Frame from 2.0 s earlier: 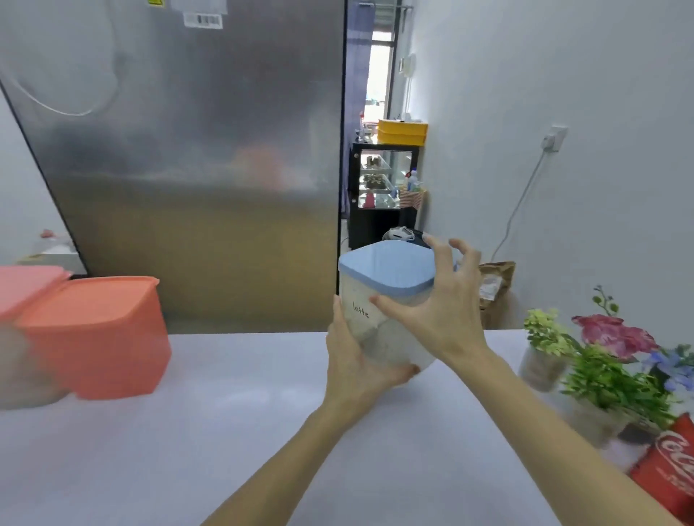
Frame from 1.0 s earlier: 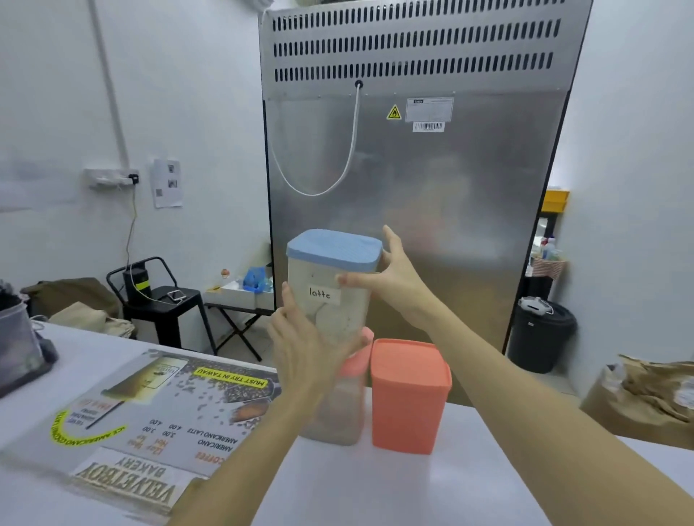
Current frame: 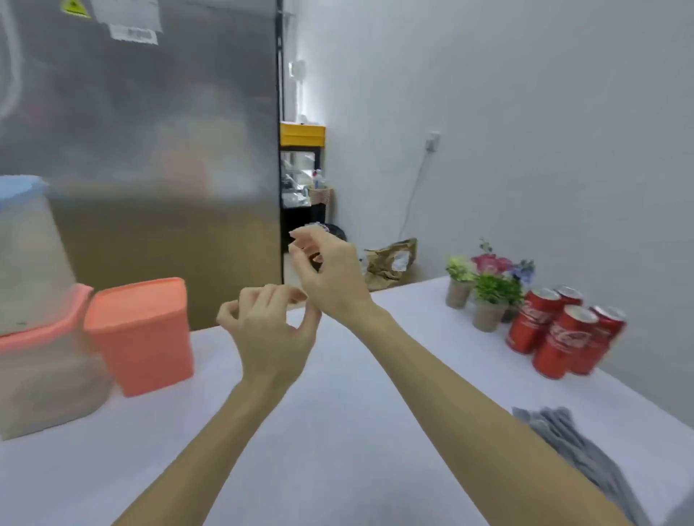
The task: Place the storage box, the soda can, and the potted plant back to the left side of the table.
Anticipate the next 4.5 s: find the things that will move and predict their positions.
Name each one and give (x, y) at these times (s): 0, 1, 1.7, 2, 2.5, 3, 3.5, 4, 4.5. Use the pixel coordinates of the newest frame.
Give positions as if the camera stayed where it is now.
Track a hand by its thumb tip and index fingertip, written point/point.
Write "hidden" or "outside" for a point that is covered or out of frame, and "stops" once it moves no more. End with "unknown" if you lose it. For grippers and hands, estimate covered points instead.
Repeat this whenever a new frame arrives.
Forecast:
red Coca-Cola can: (564, 342) (604, 328) (380, 318) (257, 311) (234, 308) (239, 302) stops
red Coca-Cola can: (596, 339) (615, 336) (427, 302) (304, 298) (265, 300) stops
red Coca-Cola can: (532, 321) (532, 321) (532, 321) (532, 321) (532, 321) (532, 321) (532, 321) (530, 326) (483, 322)
red Coca-Cola can: (566, 302) (566, 302) (566, 302) (566, 302) (566, 302) (566, 302) (566, 302) (563, 316) (525, 323)
left hand: (310, 296)/(303, 305) (609, 339)/(568, 318) (391, 311)/(361, 288) (270, 303)/(242, 284) (251, 303)/(221, 285) (256, 291)/(236, 245) (557, 285)/(523, 274) (567, 317)/(533, 287) (519, 319)/(485, 292)
right hand: (296, 246)/(292, 236) (600, 340)/(600, 313) (412, 304)/(411, 275) (293, 299)/(299, 271) (254, 303)/(261, 275) (275, 296)/(283, 252) (589, 256)/(583, 233) (562, 318)/(560, 279) (525, 324)/(517, 291)

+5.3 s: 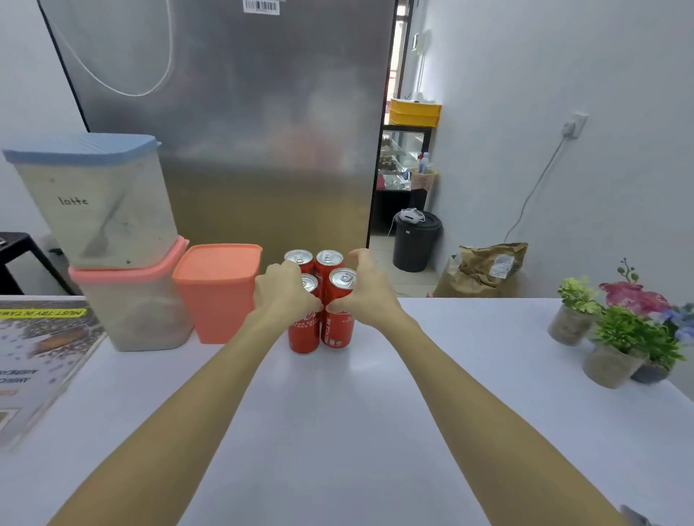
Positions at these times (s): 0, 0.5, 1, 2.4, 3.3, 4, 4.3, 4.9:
red Coca-Cola can: (339, 309) (331, 311) stops
bushy green plant in beige pot: (621, 347) (621, 347) (621, 347) (424, 303) (377, 292) stops
blue flower in dark grey pot: (664, 347) (664, 347) hidden (495, 309) (424, 290) stops
pale yellow-green plant in beige pot: (575, 311) (575, 311) (575, 311) (575, 311) (575, 311) (579, 308) (576, 308) (461, 326)
pink orchid in small white pot: (631, 300) (631, 300) (631, 300) (631, 300) (631, 300) (621, 310) (619, 308) (524, 306)
left hand: (321, 305)/(297, 289) (306, 287)/(294, 271) (628, 337)/(590, 315) (444, 322)/(418, 310) (410, 324)/(374, 317) (600, 334)/(555, 298) (598, 337)/(569, 312) (491, 351)/(467, 340)
right hand: (329, 308)/(348, 257) (316, 322)/(344, 245) (692, 345)/outside (472, 345)/(483, 317) (422, 330)/(440, 294) (602, 341)/(631, 319) (590, 341)/(601, 330) (502, 338)/(514, 327)

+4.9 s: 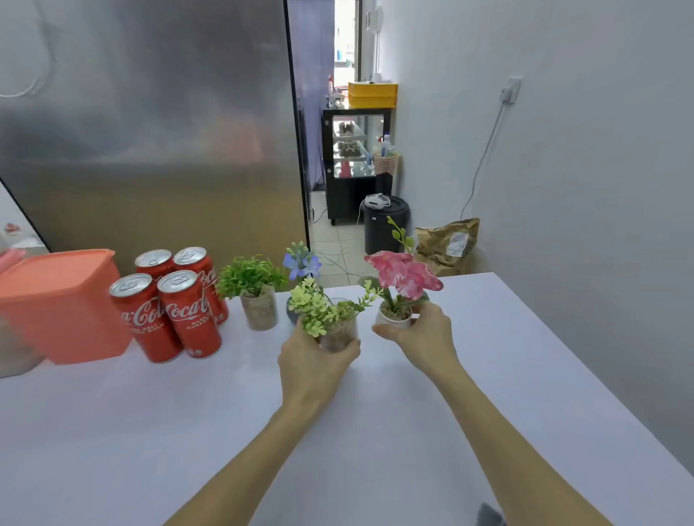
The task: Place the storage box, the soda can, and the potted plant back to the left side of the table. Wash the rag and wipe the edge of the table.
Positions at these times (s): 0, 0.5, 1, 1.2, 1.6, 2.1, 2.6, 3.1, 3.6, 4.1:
pale yellow-green plant in beige pot: (331, 318) (233, 328) (239, 326) (240, 326) (246, 335) stops
pink orchid in small white pot: (400, 289) (311, 314) (313, 314) (309, 313) (306, 319) stops
grey rag: (489, 516) (489, 516) (489, 516) (489, 516) (489, 516) outside outside outside outside outside
left hand: (357, 343)/(332, 334) (259, 347)/(229, 336) (265, 343)/(226, 333) (269, 343)/(232, 338) (224, 388)/(200, 368) (459, 505)/(469, 466) outside outside outside outside
right hand: (374, 327)/(389, 313) (291, 351)/(309, 335) (286, 350)/(319, 332) (281, 349)/(317, 334) (303, 364)/(347, 330) outside/(515, 510) outside outside outside outside

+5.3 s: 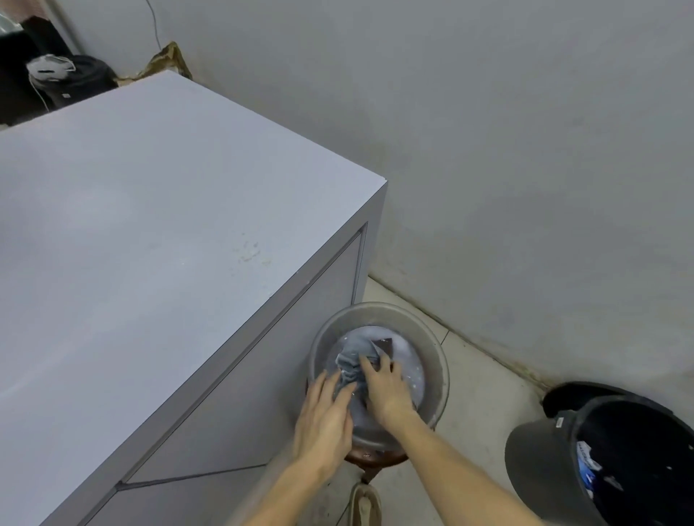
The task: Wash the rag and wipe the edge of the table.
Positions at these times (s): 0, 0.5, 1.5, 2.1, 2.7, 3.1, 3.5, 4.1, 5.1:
grey rag: (358, 365) (380, 357) (387, 353) (392, 348) (309, 159) (176, 224) (258, 219) (260, 248) (401, 338)
left hand: (348, 404)/(353, 371) (353, 352)/(343, 333) (378, 338)/(368, 330) (346, 346)/(350, 342) (175, 241)/(186, 241) (110, 237)/(123, 237) (115, 243)/(121, 236) (106, 248)/(137, 241) (238, 274)/(243, 253)
right hand: (368, 392)/(365, 354) (405, 360)/(387, 343) (385, 342)/(387, 340) (375, 347)/(388, 342) (288, 154)/(296, 137) (144, 227)/(156, 226) (240, 211)/(240, 214) (246, 257)/(236, 245) (383, 336)/(388, 328)

